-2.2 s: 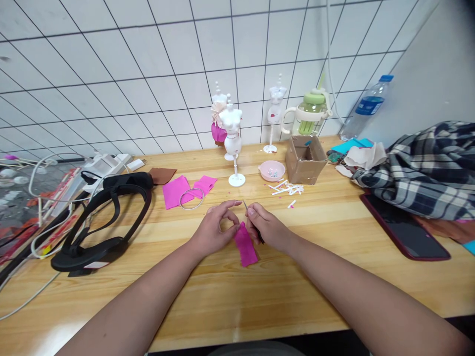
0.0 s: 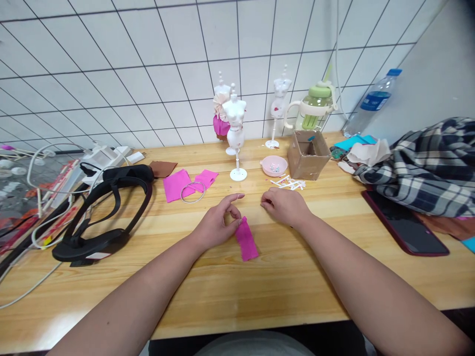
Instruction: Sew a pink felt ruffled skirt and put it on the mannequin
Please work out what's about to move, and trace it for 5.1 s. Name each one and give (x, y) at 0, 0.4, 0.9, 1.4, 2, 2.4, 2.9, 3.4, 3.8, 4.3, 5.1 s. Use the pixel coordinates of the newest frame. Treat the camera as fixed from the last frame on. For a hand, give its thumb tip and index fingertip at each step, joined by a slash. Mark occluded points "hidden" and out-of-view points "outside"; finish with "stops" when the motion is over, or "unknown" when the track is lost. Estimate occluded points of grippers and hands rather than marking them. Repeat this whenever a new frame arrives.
pink felt strip: (246, 239) (247, 239) (246, 237) (245, 236) (236, 234) (237, 234) (241, 236) (247, 235) stops
left hand: (240, 220)/(243, 196) (240, 220)/(243, 195) (242, 217)/(238, 193) (242, 216)/(237, 192) (239, 214)/(233, 188) (240, 217)/(233, 186) (245, 217)/(241, 189) (245, 220)/(244, 194) (245, 218)/(245, 196) (243, 219)/(245, 198) (240, 219)/(249, 208)
right hand: (264, 203)/(265, 205) (270, 196)/(269, 196) (246, 217)/(241, 217) (249, 219)/(241, 218) (252, 222)/(233, 217) (252, 211)/(241, 209) (247, 222)/(243, 211) (252, 219)/(244, 217) (252, 219)/(245, 217) stops

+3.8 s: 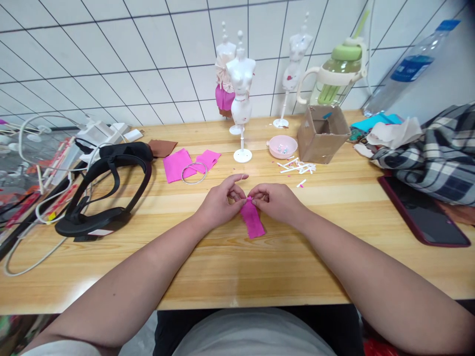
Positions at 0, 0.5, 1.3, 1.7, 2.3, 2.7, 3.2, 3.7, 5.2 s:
pink felt strip: (252, 219) (252, 219) (251, 219) (251, 220) (252, 220) (253, 210) (247, 192) (248, 198) (247, 192)
left hand: (248, 200)/(248, 178) (246, 202)/(248, 180) (243, 201)/(252, 190) (242, 202)/(251, 191) (239, 207)/(254, 185) (235, 187)/(229, 160) (247, 206)/(241, 168) (250, 211)/(254, 183) (243, 201)/(248, 181)
right hand: (255, 202)/(248, 200) (253, 200)/(251, 202) (256, 201)/(251, 202) (256, 201)/(251, 204) (257, 198)/(254, 199) (260, 196)/(259, 196) (258, 202)/(257, 206) (256, 208)/(255, 199) (258, 200)/(258, 204)

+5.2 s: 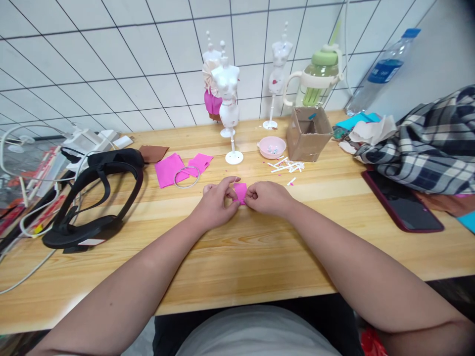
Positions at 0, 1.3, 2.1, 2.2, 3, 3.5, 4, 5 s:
pink felt strip: (240, 193) (239, 194) (236, 194) (235, 193) (234, 198) (230, 200) (232, 203) (234, 207)
left hand: (236, 202)/(240, 182) (241, 204)/(243, 180) (243, 200)/(235, 172) (241, 196)/(232, 171) (239, 197)/(234, 175) (236, 198)/(235, 179) (236, 203)/(245, 188) (243, 204)/(245, 185)
right hand: (250, 200)/(251, 204) (247, 198)/(246, 201) (246, 194)/(245, 195) (243, 194)/(245, 195) (246, 195)/(246, 197) (251, 182)/(247, 179) (247, 183)/(251, 187) (247, 184)/(258, 181)

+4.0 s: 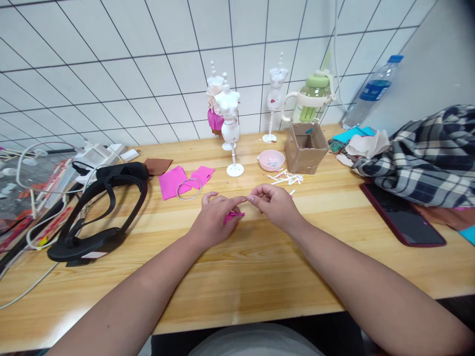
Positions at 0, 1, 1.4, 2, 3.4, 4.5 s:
black thread snips: hidden hidden hidden (278, 207) (252, 195) (252, 195)
right hand: (248, 197)/(252, 200) (248, 197)/(258, 195) (247, 198)/(260, 194) (260, 186)/(263, 171) (253, 192)/(250, 198) (252, 193)/(252, 199)

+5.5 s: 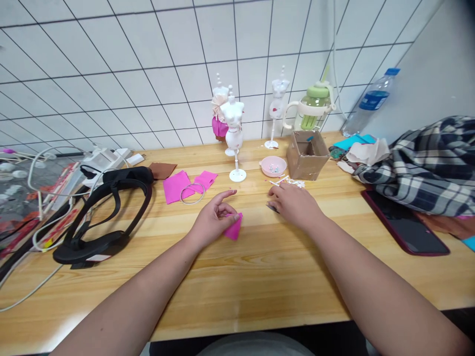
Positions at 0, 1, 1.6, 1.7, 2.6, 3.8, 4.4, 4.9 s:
black thread snips: (274, 208) hidden (297, 223) stops
left hand: (242, 216)/(235, 192) (243, 214)/(234, 191) (245, 213)/(234, 191) (247, 213)/(235, 190) (243, 213)/(236, 192) (241, 218)/(242, 203) (240, 221)/(243, 204) (238, 223)/(245, 209)
right hand: (272, 202)/(271, 197) (246, 215)/(239, 214) (244, 213)/(243, 212) (244, 213)/(243, 208) (248, 211)/(243, 204) (248, 218)/(243, 214) (248, 219)/(246, 219) (250, 222)/(246, 224)

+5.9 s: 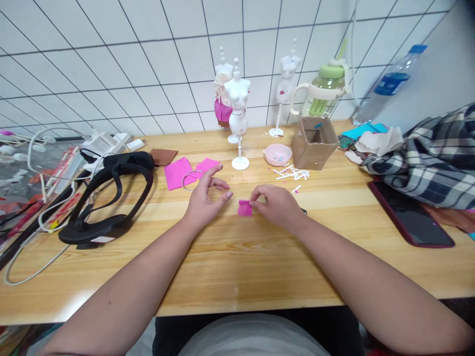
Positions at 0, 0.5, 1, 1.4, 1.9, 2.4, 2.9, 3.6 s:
left hand: (232, 193)/(222, 166) (246, 214)/(247, 185) (243, 208)/(250, 190) (243, 205)/(245, 189) (241, 205)/(247, 187) (243, 205)/(245, 180) (248, 208)/(249, 183) (244, 202)/(241, 180)

